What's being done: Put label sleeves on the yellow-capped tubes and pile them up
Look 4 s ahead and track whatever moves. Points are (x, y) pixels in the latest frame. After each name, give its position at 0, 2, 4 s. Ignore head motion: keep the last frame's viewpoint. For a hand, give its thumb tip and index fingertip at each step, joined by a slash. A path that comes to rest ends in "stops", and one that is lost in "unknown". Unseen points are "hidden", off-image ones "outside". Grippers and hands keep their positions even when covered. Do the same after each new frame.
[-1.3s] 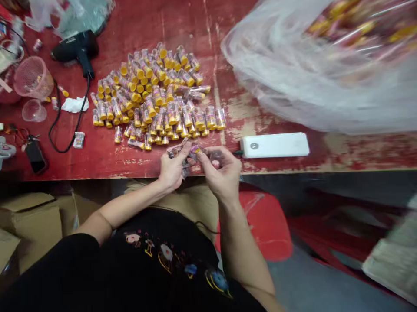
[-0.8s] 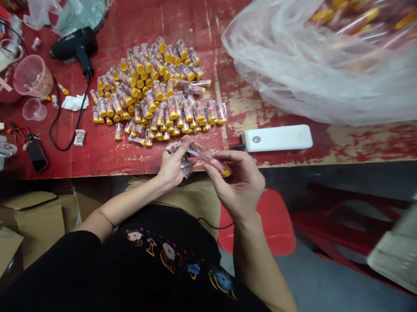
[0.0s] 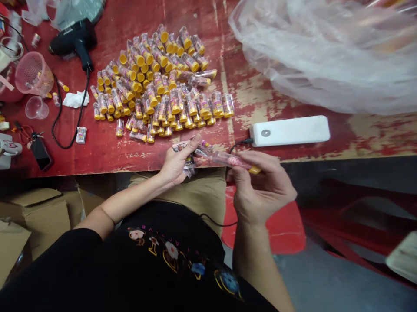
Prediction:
bunch of label sleeves: (187, 159) (195, 142) (189, 156)
left hand: (207, 134)/(197, 146) (212, 122)/(203, 128) (209, 133)/(198, 136)

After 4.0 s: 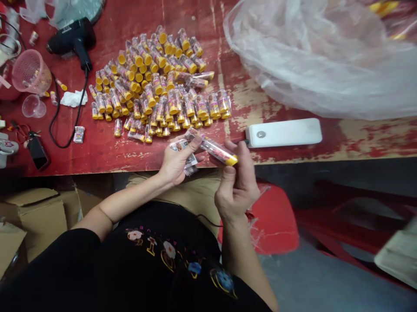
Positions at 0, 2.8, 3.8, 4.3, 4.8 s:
bunch of label sleeves: (187, 156) (189, 134) (183, 153) (185, 154) (188, 154)
yellow-capped tube: hidden (376, 69) (231, 154) (238, 158) (228, 158)
left hand: (206, 133)/(196, 137) (208, 115)/(195, 120) (194, 132)/(187, 143) (200, 133)/(193, 145) (201, 131)/(195, 145)

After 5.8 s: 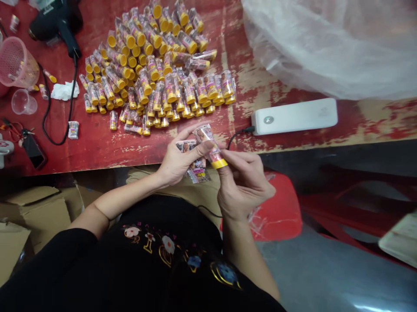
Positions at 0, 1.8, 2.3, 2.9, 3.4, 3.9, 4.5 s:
bunch of label sleeves: (194, 162) (181, 142) (184, 125) (180, 147) (182, 153) (181, 150) (183, 154)
yellow-capped tube: hidden hidden (236, 121) (231, 142) (220, 153) (211, 146) (211, 141)
left hand: (219, 140)/(211, 123) (194, 122)/(186, 120) (201, 108)/(191, 100) (199, 119)/(187, 131) (204, 125)/(194, 135) (209, 127)/(197, 130) (216, 135)/(210, 145)

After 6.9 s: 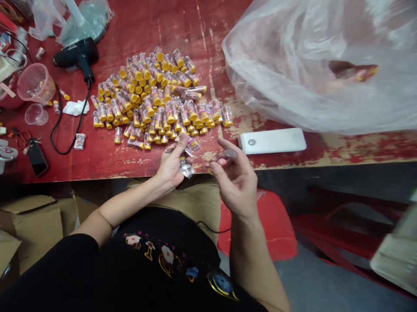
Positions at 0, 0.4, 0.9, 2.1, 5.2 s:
yellow-capped tube: (223, 160) (219, 168) (215, 177) (217, 165) hidden
left hand: (191, 129)/(186, 145) (194, 135)/(190, 149) (205, 144)/(198, 151) (193, 141)/(186, 141) (192, 132)/(185, 145)
right hand: (206, 161)/(217, 141) (211, 169)/(214, 161) (206, 162)/(206, 158) (239, 158)/(230, 159) (206, 148)/(206, 138)

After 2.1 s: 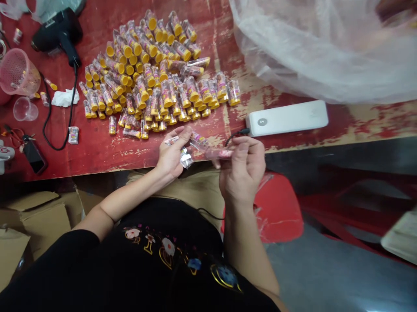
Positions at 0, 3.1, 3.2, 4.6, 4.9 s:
bunch of label sleeves: (183, 151) (180, 147) (179, 149) (194, 145) (195, 148)
yellow-capped tube: hidden (214, 141) (219, 144) (236, 156) (236, 153)
left hand: (193, 127)/(185, 128) (190, 118)/(184, 133) (190, 117)/(183, 132) (203, 114)/(199, 123) unknown
right hand: (246, 144)/(235, 145) (207, 135)/(208, 123) (206, 143)/(211, 124) (238, 146)/(237, 142) (234, 152)/(244, 145)

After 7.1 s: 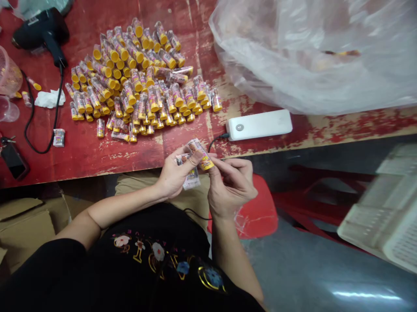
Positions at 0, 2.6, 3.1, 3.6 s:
bunch of label sleeves: (189, 172) (165, 152) (174, 148) (174, 158)
yellow-capped tube: hidden (197, 140) (217, 146) (211, 151)
left hand: (211, 151)/(203, 152) (183, 126)/(177, 127) (188, 112)/(179, 132) (196, 129)/(188, 137)
right hand: (209, 164)/(211, 157) (182, 138)/(185, 140) (216, 142)/(211, 135) (215, 165)/(218, 145)

